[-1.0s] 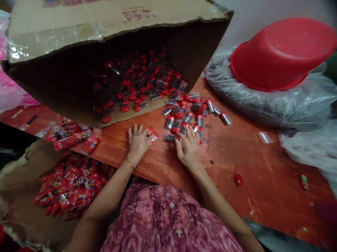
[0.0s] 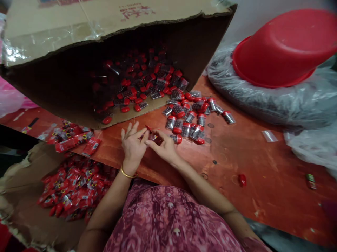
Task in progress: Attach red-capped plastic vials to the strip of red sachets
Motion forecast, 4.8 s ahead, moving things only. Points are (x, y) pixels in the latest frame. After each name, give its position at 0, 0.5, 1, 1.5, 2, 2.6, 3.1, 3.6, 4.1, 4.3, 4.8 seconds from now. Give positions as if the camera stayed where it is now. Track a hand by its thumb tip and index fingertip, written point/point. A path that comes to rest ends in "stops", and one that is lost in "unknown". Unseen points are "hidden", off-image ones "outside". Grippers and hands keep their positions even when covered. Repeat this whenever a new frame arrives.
red printed sachet: (150, 133) (155, 138) (155, 142) (162, 143) (155, 141) (160, 141) (167, 143) (170, 150) (163, 138) (165, 136) (160, 140)
red-capped clear plastic vial: (175, 139) (175, 139) (175, 139) (178, 147) (179, 148) (185, 146) (187, 161) (183, 158) (172, 149) (174, 147) (166, 145)
left hand: (147, 132)/(147, 129) (158, 140)/(159, 142) (157, 142)/(154, 144) (162, 140)/(160, 144) (157, 139)/(153, 143) (160, 138)/(157, 143) (168, 142)/(165, 145) (172, 145)/(170, 147) (171, 145)/(170, 146) (172, 145)/(172, 146) (170, 147)/(169, 150)
right hand: (146, 140)/(148, 133) (159, 141)/(161, 151) (161, 142)/(158, 149) (174, 154)/(170, 148) (175, 149)/(182, 144) (186, 153)/(187, 142) (186, 162)/(182, 161) (181, 159)/(177, 158) (173, 151)/(174, 153) (174, 148)/(175, 150) (164, 152)/(172, 155)

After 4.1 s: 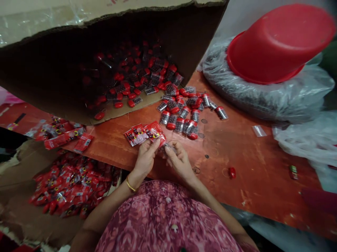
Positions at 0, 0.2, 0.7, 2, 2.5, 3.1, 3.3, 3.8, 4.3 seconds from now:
red printed sachet: hidden hidden hidden (153, 128) (156, 131) (160, 133) (156, 133) (158, 136) (162, 142)
red-capped clear plastic vial: (187, 126) (187, 126) (187, 126) (187, 126) (187, 126) (187, 126) (184, 132) (179, 151) (172, 151)
left hand: (163, 140)/(162, 141) (164, 140)/(165, 141) (162, 142)/(161, 145) (151, 132)/(152, 127) (158, 132)/(155, 140) (163, 135)/(161, 139) (160, 131)/(156, 136) (160, 132)/(156, 139) (162, 137)/(160, 141)
right hand: (166, 146)/(167, 148) (166, 143)/(167, 145) (156, 147)/(165, 150) (168, 137)/(166, 134) (159, 134)/(160, 142) (165, 134)/(166, 141) (175, 136)/(181, 130) (184, 151)/(179, 154) (176, 149)/(174, 155)

